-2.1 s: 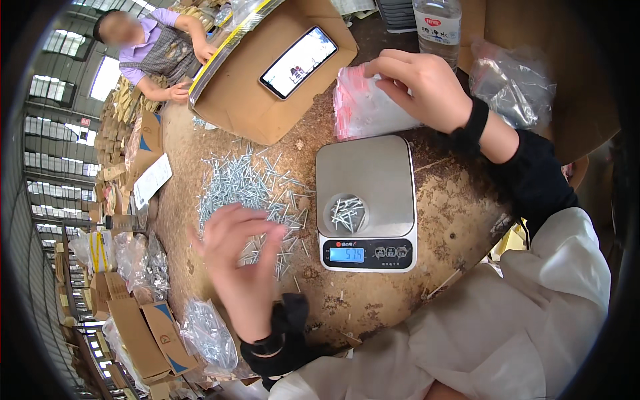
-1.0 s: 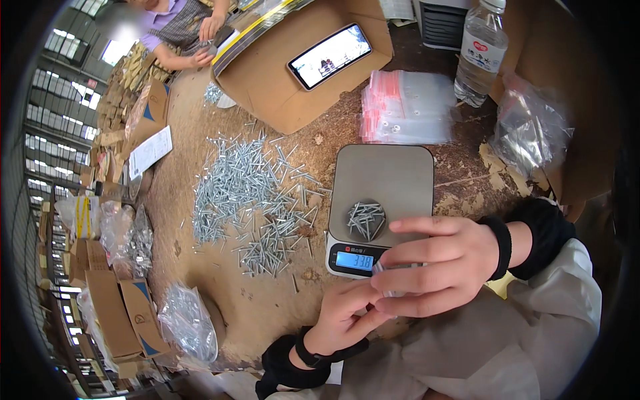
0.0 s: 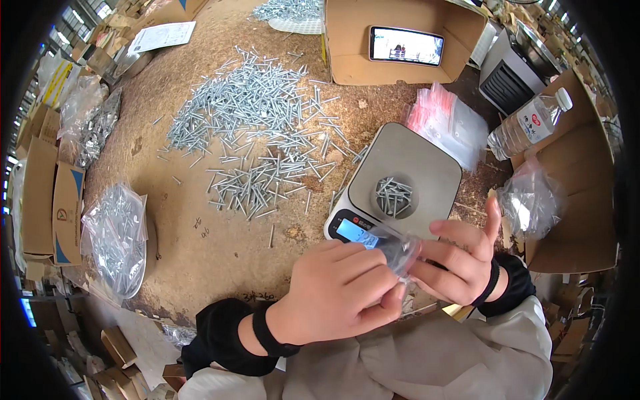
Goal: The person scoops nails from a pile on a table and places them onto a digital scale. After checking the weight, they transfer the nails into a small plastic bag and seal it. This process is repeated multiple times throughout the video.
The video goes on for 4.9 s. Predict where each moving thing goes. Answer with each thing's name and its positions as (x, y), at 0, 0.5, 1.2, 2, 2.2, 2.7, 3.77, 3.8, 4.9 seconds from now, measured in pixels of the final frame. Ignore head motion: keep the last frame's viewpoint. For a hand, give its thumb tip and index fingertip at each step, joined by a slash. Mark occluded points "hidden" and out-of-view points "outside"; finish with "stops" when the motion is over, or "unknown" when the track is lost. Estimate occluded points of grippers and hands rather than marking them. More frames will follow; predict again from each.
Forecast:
small clear plastic cup: (394, 197) (394, 197) (426, 260) (445, 228) (417, 183) (425, 175) stops
small clear zip bag: (396, 252) (376, 260) (377, 266) (381, 282) (375, 279) (375, 275) (372, 291) (374, 294) (400, 291)
bunch of silver nails: (394, 196) (394, 196) (424, 257) (378, 287) (372, 284) (369, 279) (369, 294) (370, 297) (396, 291)
left hand: (392, 285)/(381, 283) (385, 265)/(390, 217) (388, 287)/(394, 242) (404, 304)/(403, 274) (399, 300)/(392, 276) (393, 295)/(398, 258) (398, 317)/(404, 238) (398, 321)/(405, 240) (389, 310)/(390, 307)
right hand: (418, 263)/(418, 265) (407, 270)/(388, 259) (421, 290)/(413, 200) (462, 248)/(420, 162) (414, 224)/(414, 153) (387, 301)/(386, 286) (398, 293)/(401, 282) (398, 298)/(401, 287) (397, 306)/(402, 293)

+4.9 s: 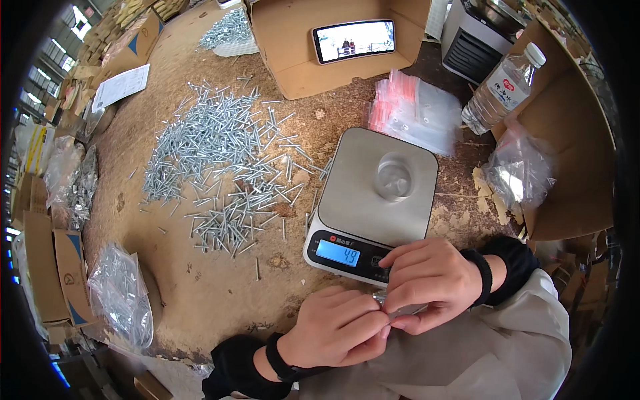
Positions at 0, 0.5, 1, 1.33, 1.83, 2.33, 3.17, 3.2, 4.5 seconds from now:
small clear plastic cup: (396, 176) (396, 176) (396, 176) (396, 176) (396, 176) (396, 176) (396, 176) (396, 176) (281, 241)
small clear zip bag: (390, 303) (377, 303) (371, 327) (153, 298) (119, 284) hidden hidden hidden hidden
bunch of silver nails: (386, 302) (375, 302) (369, 331) (154, 307) (120, 290) hidden hidden hidden hidden
left hand: (384, 321)/(382, 320) (376, 328)/(376, 330) (348, 333)/(344, 335) (135, 324)/(148, 308) (113, 292)/(112, 292) (238, 251)/(205, 204) (235, 224)/(226, 212) (236, 224)/(227, 212) (232, 221)/(225, 211)
right hand: (389, 318)/(390, 307) (388, 324)/(396, 318) (401, 310)/(410, 312) (403, 294)/(415, 287) (395, 298)/(407, 292) (396, 287)/(408, 280) (398, 256)/(409, 255) (397, 255)/(409, 254) (294, 262)/(290, 217)

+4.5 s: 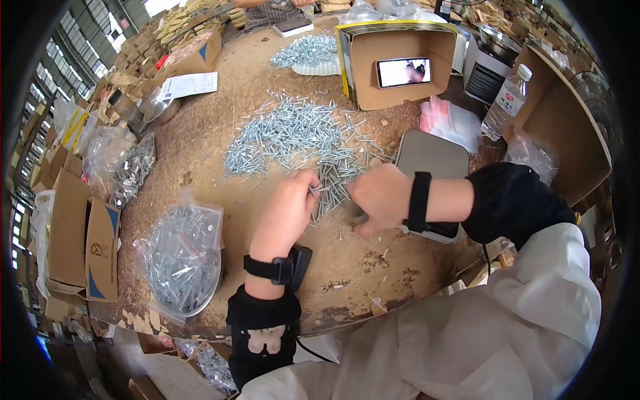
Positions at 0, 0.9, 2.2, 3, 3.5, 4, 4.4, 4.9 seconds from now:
small clear plastic cup: (358, 212) (331, 194) (419, 168) stops
bunch of silver nails: (322, 194) (318, 195) (418, 168) stops
left hand: (319, 193)/(315, 182) (325, 204)/(319, 191) (302, 178)/(295, 177) (383, 167)/(380, 155) (284, 164)/(286, 162) (327, 211)/(319, 207) (397, 192)/(394, 176) (410, 170)/(409, 161)
right hand: (366, 232)/(365, 195) (340, 212)/(326, 180) (461, 131)/(459, 123) (459, 134)/(460, 131) (462, 133)/(456, 117) (455, 140)/(463, 129) (460, 141)/(461, 127) (454, 141)/(458, 131)

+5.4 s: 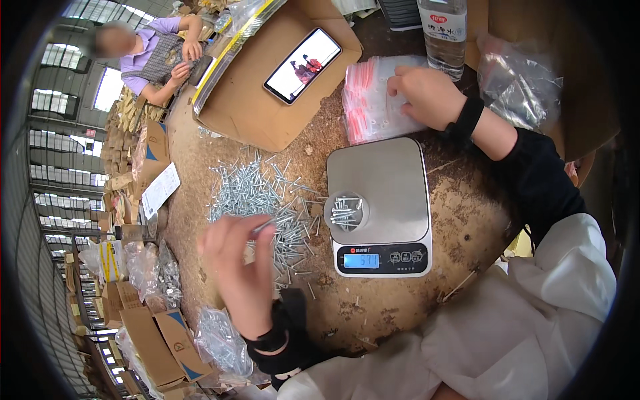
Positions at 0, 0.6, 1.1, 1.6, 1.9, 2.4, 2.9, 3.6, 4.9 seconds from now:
small clear plastic cup: (346, 212) (346, 212) (346, 212) (346, 212) (346, 212) (346, 212) (346, 212) (372, 301) (379, 300)
small clear zip bag: (380, 98) (365, 281) (375, 297) (383, 317) (376, 300) (359, 306) (306, 291) (361, 291) (389, 302)
bunch of silver nails: (345, 212) (345, 212) (345, 212) (345, 212) (345, 212) (345, 212) (345, 212) (369, 300) (394, 300)
left hand: (271, 229)/(262, 223) (352, 302)/(330, 277) (385, 310)/(372, 303) (396, 314)/(393, 319) (378, 298)/(361, 313) (376, 304)/(362, 290) (342, 286)/(318, 271) (392, 292)/(369, 270) (421, 307)/(405, 273)
right hand: (406, 106)/(399, 93) (393, 277)/(369, 277) (395, 298)/(375, 296) (399, 313)/(394, 307) (406, 298)/(403, 291) (396, 302)/(398, 295) (381, 255)/(336, 198) (396, 309)/(333, 270) (388, 292)/(355, 269)

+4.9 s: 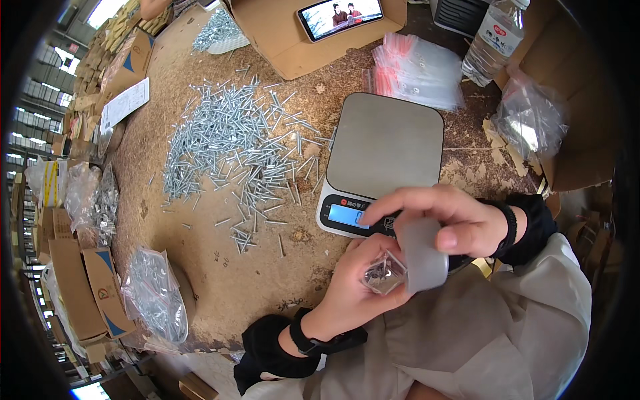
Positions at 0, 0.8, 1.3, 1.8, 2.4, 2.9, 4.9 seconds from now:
small clear plastic cup: (422, 254) (385, 129) (385, 129) (385, 129) (385, 129) (385, 129) (366, 136)
small clear zip bag: (383, 273) (406, 303) (389, 291) (362, 289) (378, 272) (380, 272) hidden
bunch of silver nails: (381, 274) (405, 305) (386, 293) (364, 289) hidden hidden hidden
left hand: (410, 287)/(402, 245) (423, 317)/(423, 298) (417, 311)/(413, 283) (384, 332)/(385, 243) (377, 271)/(374, 264) (372, 267)/(368, 261) (268, 191)/(263, 147)
right hand: (433, 245)/(370, 220) (374, 225)/(346, 213) (377, 255)/(376, 246) (381, 304)/(379, 287) (382, 280)/(390, 268) (383, 266)/(384, 260) (375, 171)/(362, 116)

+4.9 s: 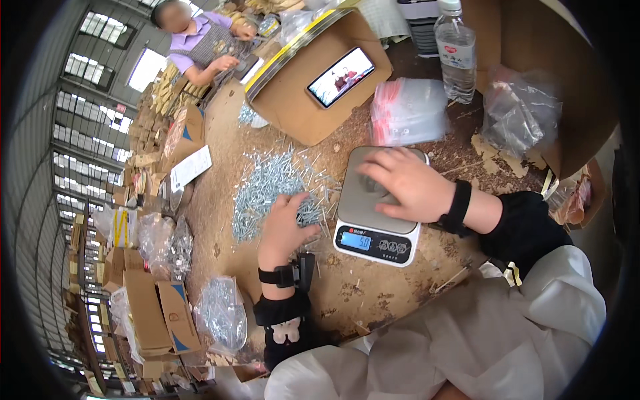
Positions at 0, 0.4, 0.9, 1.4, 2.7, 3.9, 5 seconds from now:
small clear plastic cup: (374, 178) (381, 190) (381, 195) (370, 225) (379, 195) stops
small clear zip bag: hidden hidden hidden hidden (407, 109) (410, 101) (381, 155)
bunch of silver nails: hidden hidden (308, 210) (359, 215) (383, 193) stops
left hand: (314, 228)/(307, 196) (318, 220)/(308, 201) (313, 215)/(305, 207) (367, 220)/(355, 204) (276, 211)/(272, 215) (317, 196)/(312, 190) (276, 369)/(279, 351)
right hand: (383, 204)/(361, 165) (384, 207)/(367, 173) (384, 215)/(360, 175) (379, 244)/(358, 200) (428, 119)/(421, 109) (421, 106)/(403, 94) (404, 178)/(372, 165)

